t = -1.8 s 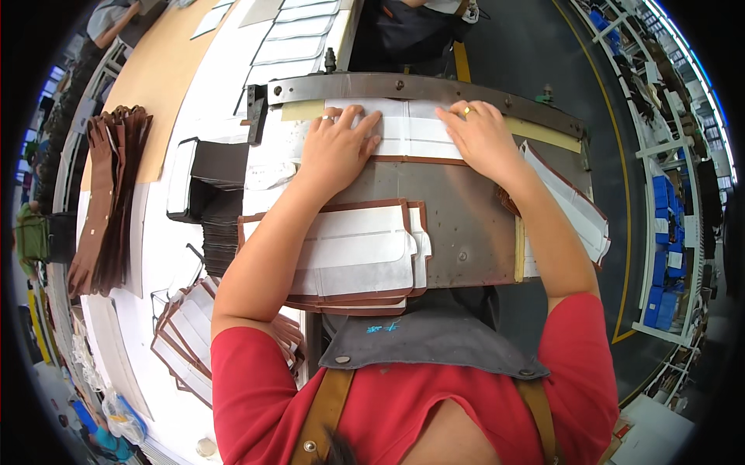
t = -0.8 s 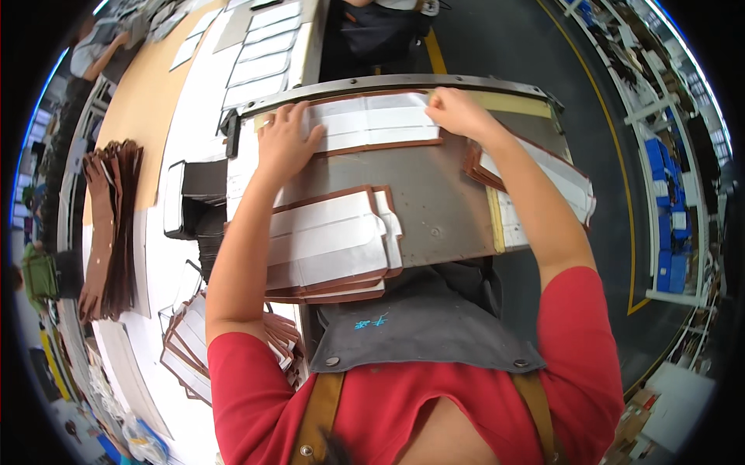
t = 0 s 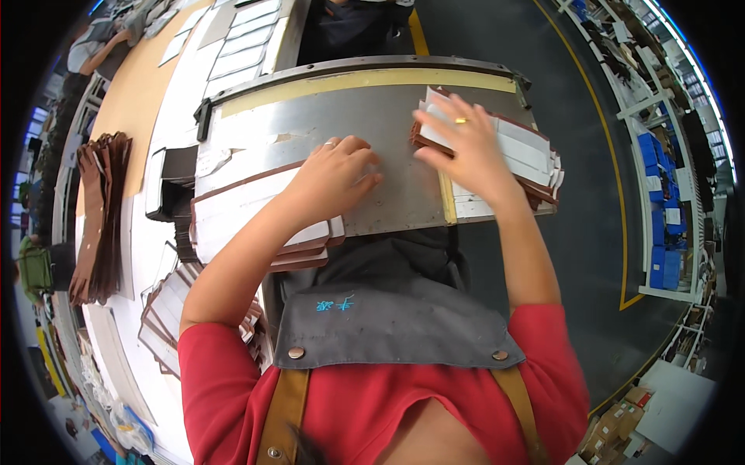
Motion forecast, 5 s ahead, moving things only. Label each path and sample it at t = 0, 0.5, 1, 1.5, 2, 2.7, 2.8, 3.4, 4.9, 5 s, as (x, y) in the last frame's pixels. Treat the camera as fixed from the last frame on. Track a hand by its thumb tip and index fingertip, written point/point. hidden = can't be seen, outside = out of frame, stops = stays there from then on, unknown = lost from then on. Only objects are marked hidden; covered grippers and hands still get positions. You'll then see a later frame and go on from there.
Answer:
white-lined brown leather panel: (495, 145) (519, 158) (514, 147) stops
white-lined brown leather panel: (265, 209) (281, 195) (290, 179) (314, 106) (325, 101) (321, 105) (319, 104) (303, 112) (320, 97) (320, 98)
left hand: (373, 181)/(373, 164) (329, 194)/(336, 165) (349, 247)/(359, 231) (301, 130)/(292, 105) (294, 113)/(285, 92) (288, 114)/(285, 96) (287, 112)/(285, 96) (287, 110)/(276, 95) (305, 116)/(308, 94) (305, 116)/(308, 95)
right hand: (427, 147)/(425, 119) (438, 142)/(439, 118) (355, 126)/(353, 108) (387, 67)/(389, 56) (383, 93)/(381, 77) (385, 102)/(376, 83) (384, 101)/(376, 83) (313, 93)/(310, 87) (371, 105)/(368, 85) (372, 104)/(369, 84)

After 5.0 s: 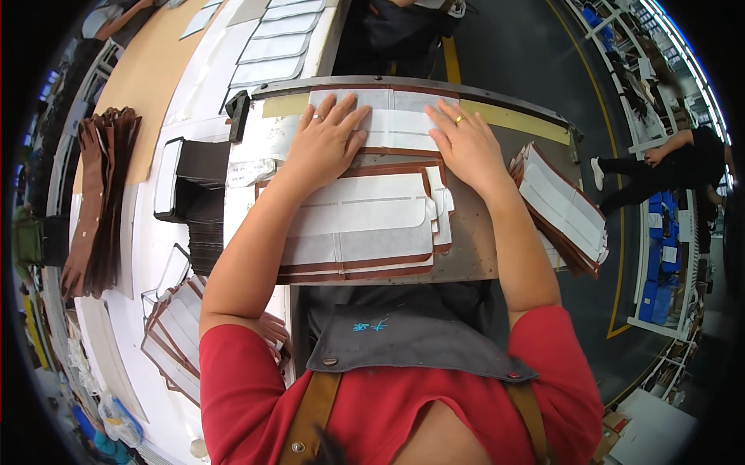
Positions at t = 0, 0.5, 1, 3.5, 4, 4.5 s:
white-lined brown leather panel: (389, 120) (384, 127) (380, 128) (567, 205) stops
left hand: (359, 133)/(364, 108) (359, 136)/(364, 110) (341, 125)/(338, 97) unknown
right hand: (434, 133)/(432, 109) (432, 130)/(428, 108) (371, 105)/(363, 90) outside outside (588, 225)/(604, 197)

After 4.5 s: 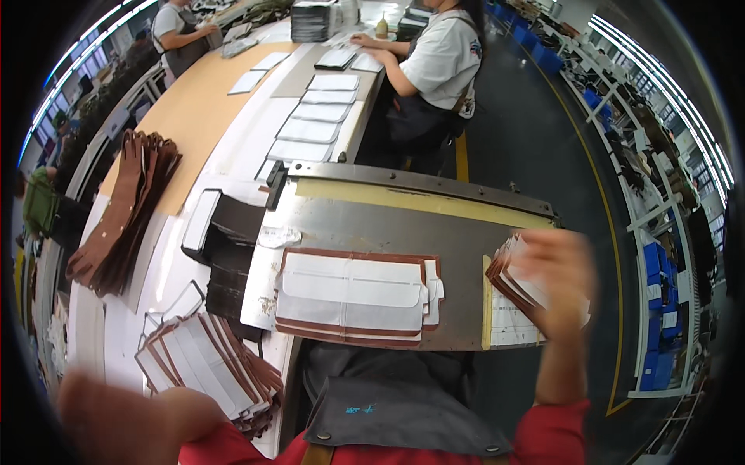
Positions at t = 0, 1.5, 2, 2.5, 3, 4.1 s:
white-lined brown leather panel: (349, 293) (401, 215) (406, 220) (403, 229) (401, 232) (443, 174)
right hand: (544, 290)/(556, 267) (448, 221)/(452, 206) (450, 227)/(452, 205) (447, 238)/(445, 213) (446, 236)/(445, 218) (451, 205)/(450, 209)

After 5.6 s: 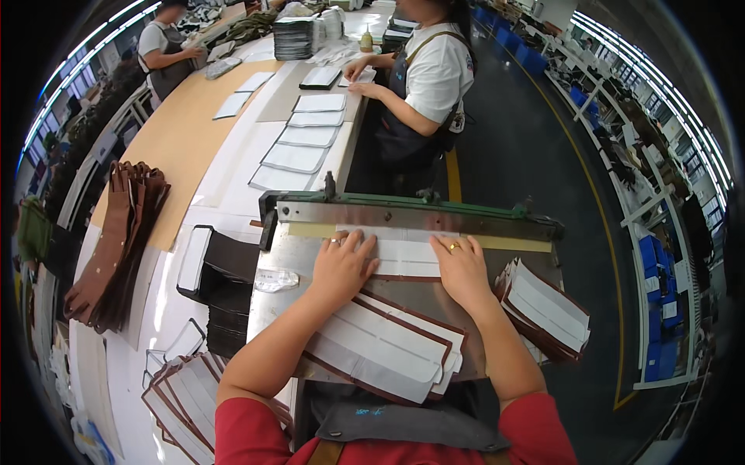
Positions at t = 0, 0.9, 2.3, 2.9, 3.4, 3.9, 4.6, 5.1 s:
white-lined brown leather panel: (404, 253) (402, 260) (526, 283) (552, 306) (552, 314) (552, 314) (549, 307) (562, 320)
white-lined brown leather panel: (407, 328) (407, 328) (407, 328) (407, 328) (403, 300) (398, 263) (402, 258) (409, 254)
white-lined brown leather panel: (375, 345) (375, 345) (376, 310) (378, 311) (375, 309) (374, 322) stops
left hand: (373, 260)/(373, 238) (364, 252)/(353, 226) (403, 344)/(417, 325) (394, 361)/(408, 346) (390, 375)/(408, 358) (395, 371)/(411, 352) (363, 253)/(356, 229) (358, 252)/(352, 226)
right hand: (446, 256)/(437, 239) (462, 248)/(461, 245) (537, 297)/(546, 283) (549, 331)/(544, 319) (445, 279)/(443, 268) (442, 224)/(444, 224) (536, 265)/(532, 265) (489, 270)/(488, 255)

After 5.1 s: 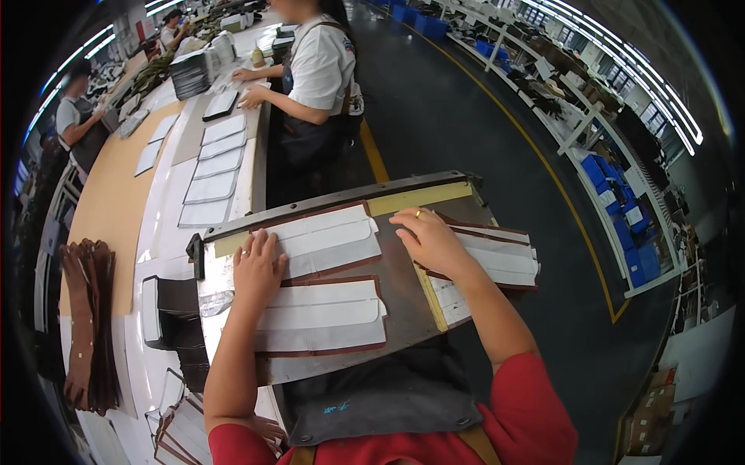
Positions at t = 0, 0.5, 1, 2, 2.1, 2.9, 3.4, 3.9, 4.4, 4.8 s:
white-lined brown leather panel: (320, 242) (316, 245) (316, 245) (314, 241) (316, 241) (315, 245) (310, 255) (313, 255) (311, 259) (301, 232)
left hand: (282, 256)/(270, 235) (286, 259)/(272, 236) (288, 259)/(274, 236) (284, 253)/(276, 231) (284, 255)/(276, 233) (282, 257)/(277, 240) (275, 257)/(256, 228) (277, 257)/(268, 239) (269, 244)/(255, 222) (248, 230)/(228, 208)
right hand: (405, 232)/(400, 218) (497, 238)/(498, 234) (484, 235)/(488, 228) (362, 232)/(357, 212) (361, 233)/(357, 213) (362, 236)/(357, 217) (298, 238)/(285, 224) (336, 232)/(330, 227) (333, 234)/(338, 227) (331, 200)/(333, 201)

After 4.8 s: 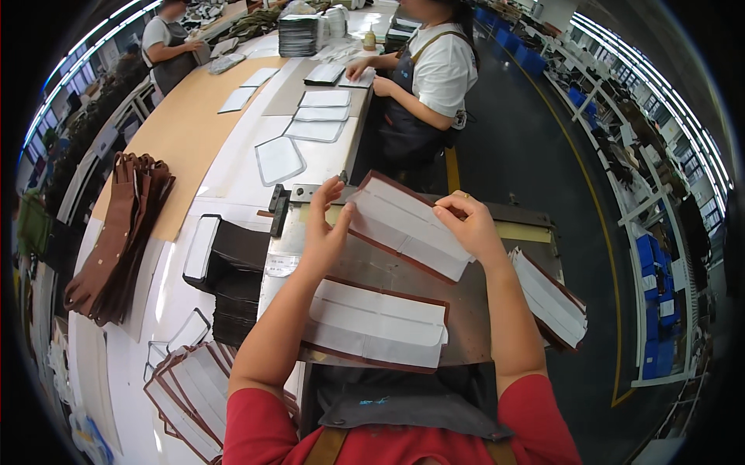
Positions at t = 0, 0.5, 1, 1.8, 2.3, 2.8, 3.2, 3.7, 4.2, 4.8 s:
white-lined brown leather panel: (410, 227) (397, 237) (396, 237) (401, 242) (395, 243) (402, 247) (393, 242) (525, 262) (546, 296) (546, 296)
white-lined brown leather panel: (372, 324) (372, 324) (372, 324) (372, 324) (372, 324) (372, 324) (381, 325) (395, 264) (392, 241) (400, 238)
left hand: (349, 205)/(335, 176) (370, 249)/(375, 230) (378, 244)/(380, 221) (377, 250)/(387, 232) (367, 240)/(359, 216) (365, 239)/(354, 213) (378, 342)/(381, 312) (392, 281)/(395, 251) (362, 244)/(355, 220) (361, 239)/(357, 217)
right hand: (441, 205)/(441, 207) (423, 270)/(420, 280) (434, 242)/(431, 223) (408, 231)/(402, 215) (396, 227)/(388, 221) (468, 239)/(472, 238) (465, 246)/(474, 241) (584, 285)/(594, 273) (514, 272)/(513, 262) (445, 241)/(449, 220)

